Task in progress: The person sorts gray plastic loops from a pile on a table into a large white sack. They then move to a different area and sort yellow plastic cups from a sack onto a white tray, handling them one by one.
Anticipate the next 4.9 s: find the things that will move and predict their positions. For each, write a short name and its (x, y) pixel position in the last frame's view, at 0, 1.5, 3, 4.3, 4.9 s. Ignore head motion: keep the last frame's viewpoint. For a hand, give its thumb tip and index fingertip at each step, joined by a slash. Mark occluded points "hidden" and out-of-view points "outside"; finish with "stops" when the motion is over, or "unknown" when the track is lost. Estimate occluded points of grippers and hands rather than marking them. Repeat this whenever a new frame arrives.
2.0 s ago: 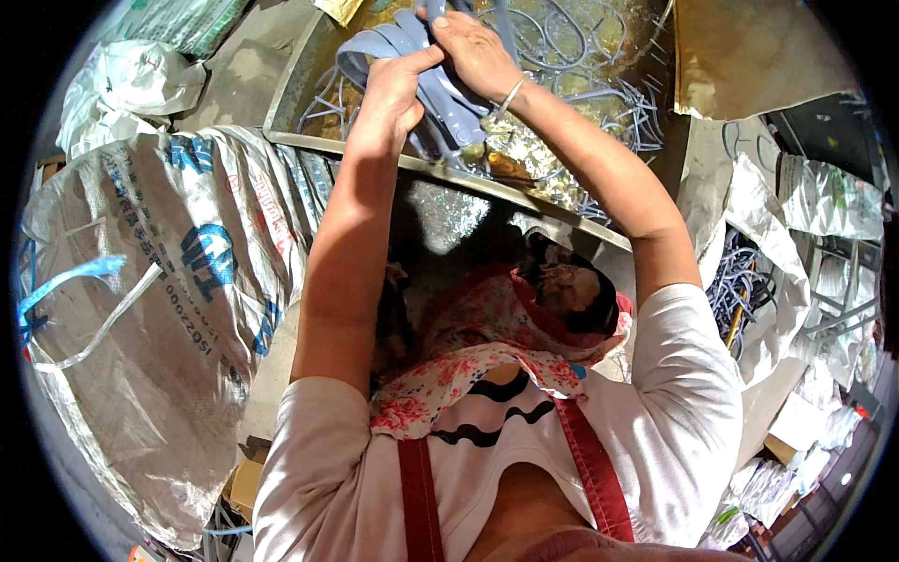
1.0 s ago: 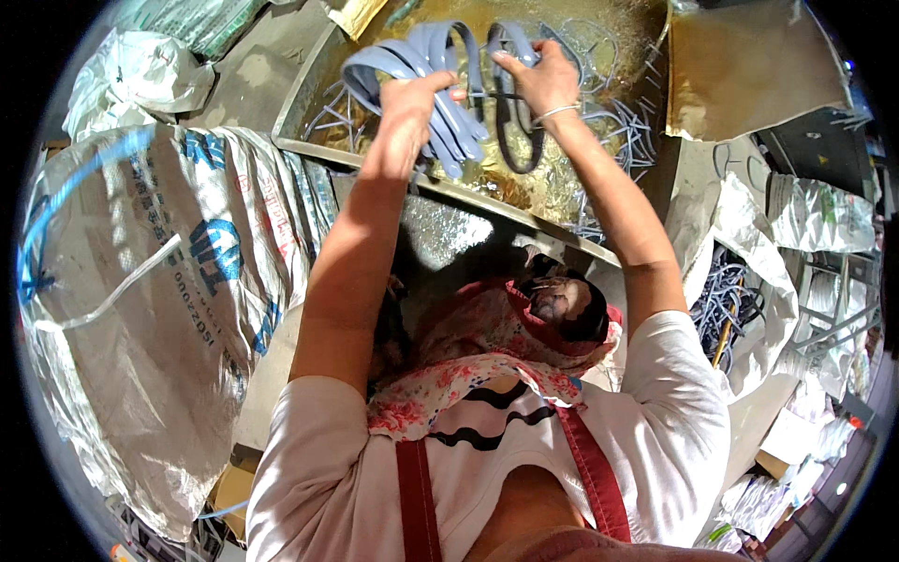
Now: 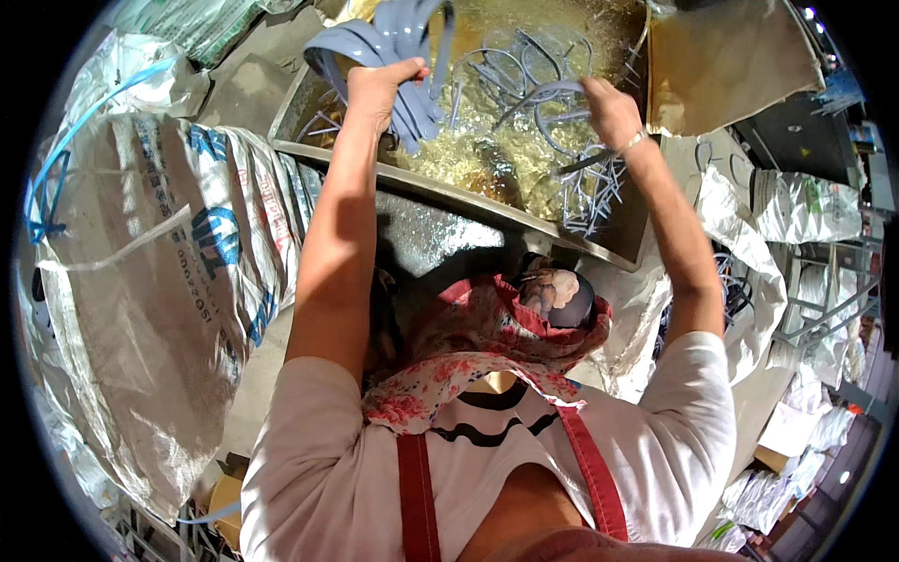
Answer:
bundle of gray plastic loops: (386, 59) (416, 62) (500, 66) (478, 130) (440, 149)
left hand: (419, 62)/(417, 59) (396, 36)/(399, 42) (517, 114)/(511, 84) (449, 87)/(501, 64) (361, 188)/(472, 81)
right hand: (593, 100)/(581, 85) (467, 109)/(501, 115) (674, 135)/(633, 136) (517, 234)/(498, 229) (493, 154)/(467, 136)

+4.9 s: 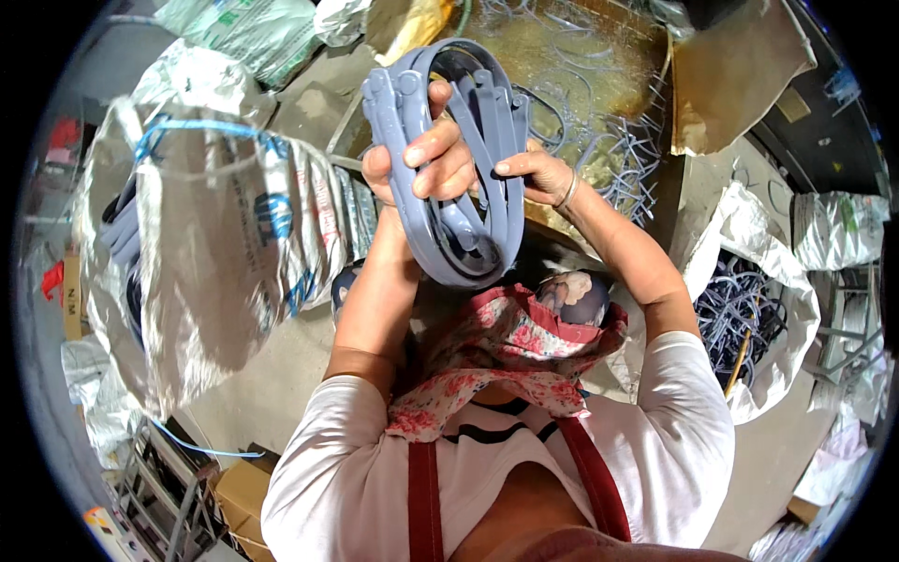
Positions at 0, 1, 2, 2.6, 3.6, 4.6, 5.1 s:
bundle of gray plastic loops: (452, 157) (152, 252) (117, 325) hidden hidden hidden hidden
bundle of gray plastic loops: hidden hidden hidden (592, 152) (420, 120) (385, 107) (480, 102)
large white woven sack with blue print: (211, 253) (224, 295) (229, 242) stops
left hand: (369, 160)/(440, 89) (216, 325)/(218, 283) (386, 212)/(383, 183) (494, 135)/(497, 144) (429, 94)/(432, 99) (420, 89)/(419, 87) (508, 114)/(511, 103)
right hand: (499, 162)/(480, 150) (197, 308)/(192, 309) (544, 100)/(548, 96) (564, 183)/(577, 172) (644, 146)/(650, 146) (532, 176)/(543, 176) (559, 121)/(574, 116)

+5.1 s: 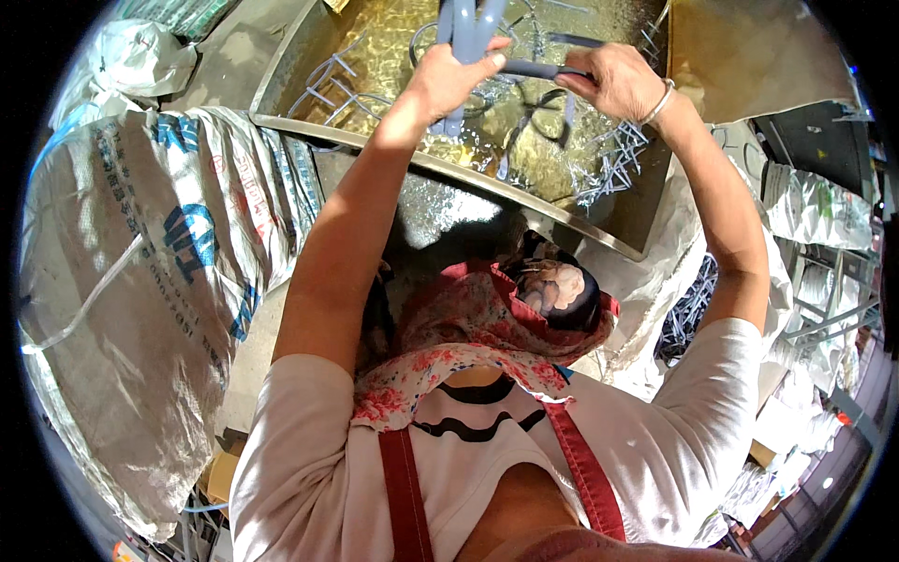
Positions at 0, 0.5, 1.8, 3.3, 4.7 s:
bundle of gray plastic loops: (461, 42) (433, 48) (331, 65) (320, 31) (456, 54)
left hand: (499, 61)/(501, 45) (444, 18)/(463, 27) (348, 45)/(342, 44) outside/(352, 5) (476, 41)/(469, 45)
right hand: (565, 77)/(583, 73) (544, 78)/(527, 109) (412, 72)/(428, 56) (574, 90)/(570, 107) (566, 54)/(588, 22)

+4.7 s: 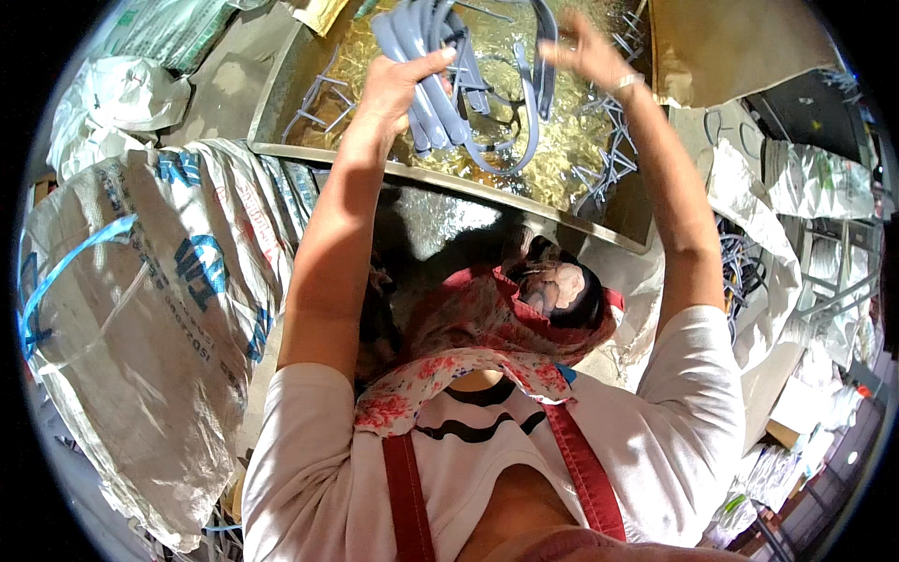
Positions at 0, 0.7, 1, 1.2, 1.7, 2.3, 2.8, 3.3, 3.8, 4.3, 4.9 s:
bundle of gray plastic loops: (433, 70) (441, 65) (429, 77) (446, 73) (448, 72) (394, 69) (424, 53) (347, 51) (393, 94) (400, 82) (486, 88)
thin gray plastic scrap piece: hidden hidden hidden hidden (503, 142) (513, 150) (489, 81) (621, 136) hidden hidden hidden
left hand: (449, 55)/(444, 60) (471, 82)/(464, 59) (433, 54)/(430, 59) (417, 41)/(417, 52) (431, 44)/(431, 52) (398, 45)/(393, 48) (433, 48)/(428, 52) (357, 34)/(348, 37) (425, 124)/(426, 120) (418, 105)/(401, 98) (495, 106)/(498, 96)
right hand: (541, 55)/(559, 20) (498, 77)/(497, 30) (491, 75)/(488, 26) (452, 158)/(430, 100) (486, 94)/(478, 87) (516, 150)/(525, 155) (489, 36)/(498, 63) (610, 141)/(606, 119) (719, 228)/(739, 207) (568, 136)/(577, 115) (534, 57)/(519, 57)

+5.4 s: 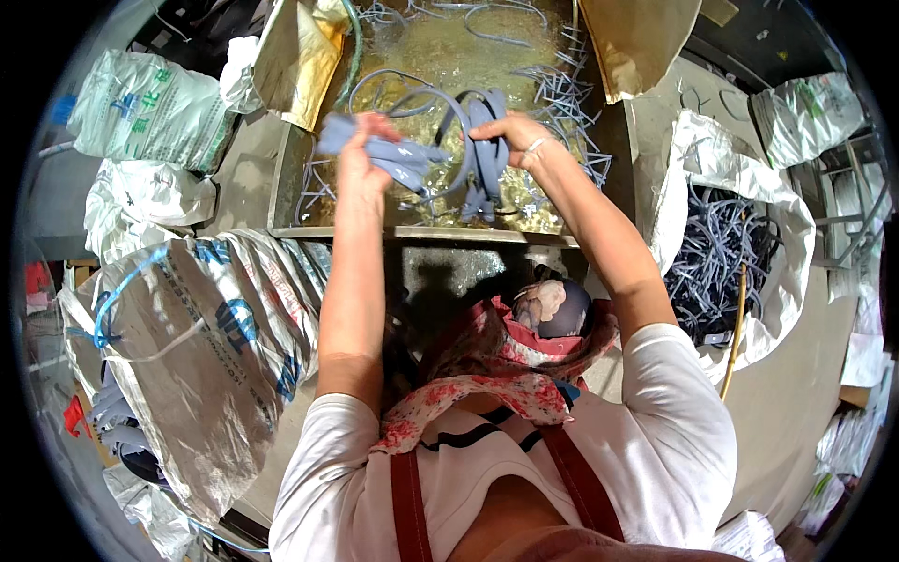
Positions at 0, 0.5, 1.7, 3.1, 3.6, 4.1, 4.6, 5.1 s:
bundle of gray plastic loops: (428, 152) (431, 167) (385, 168) (76, 314) (87, 361) (94, 347) (104, 346) (104, 346)
large white woven sack with blue print: (199, 362) (199, 362) (199, 362) (199, 362) (208, 328) (215, 326) (224, 335) (197, 374)
left hand: (365, 114)/(377, 118) (372, 113)/(408, 114) (313, 186)/(375, 125) (77, 288)/(77, 278) (74, 275)/(76, 268) (76, 303)/(74, 308) (62, 334)/(49, 325) (311, 466)/(298, 471)
right hand: (473, 130)/(471, 124) (475, 237)/(458, 223) (430, 149)/(420, 155) unknown

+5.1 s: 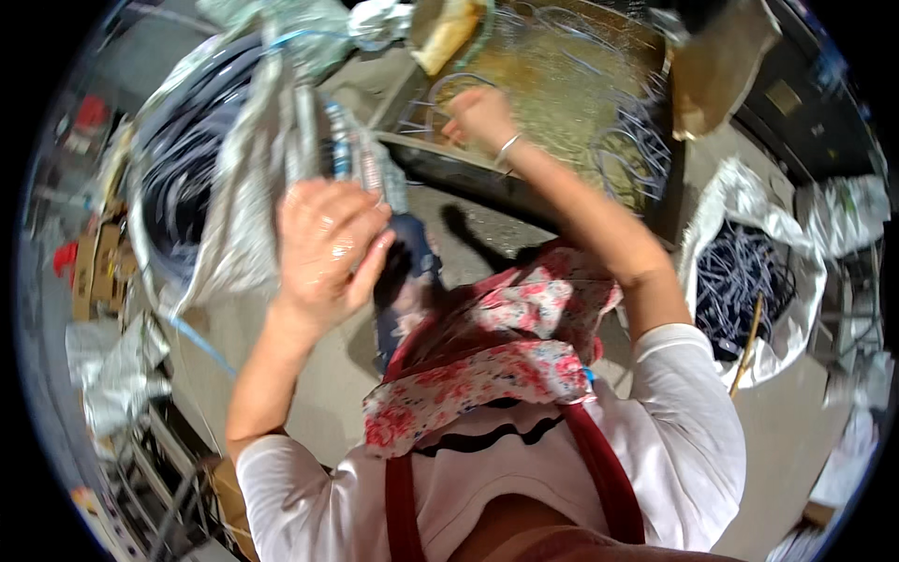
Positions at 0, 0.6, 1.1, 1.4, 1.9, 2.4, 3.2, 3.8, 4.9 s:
bundle of gray plastic loops: (218, 77) (218, 77) (218, 77) (218, 77) (225, 138) (169, 33) (261, 8) (289, 18) hidden
large white woven sack with blue print: (253, 176) (253, 176) (253, 176) (253, 176) (259, 181) (182, 82) (271, 40) (268, 35) (174, 222)
left hand: (382, 235)/(382, 210) (422, 211)/(425, 191) (405, 271)/(399, 256) (196, 364)/(232, 375) (219, 328)/(244, 321) (99, 218)/(109, 206) (169, 117)/(189, 125) (183, 90)/(182, 96) (225, 460)/(237, 464)
right hand: (450, 111)/(450, 113) (461, 206)/(458, 199) (443, 151)/(442, 146) (255, 22)/(248, 3) (241, 82)/(259, 79) outside outside (288, 45)/(278, 1) (135, 186)/(134, 187)

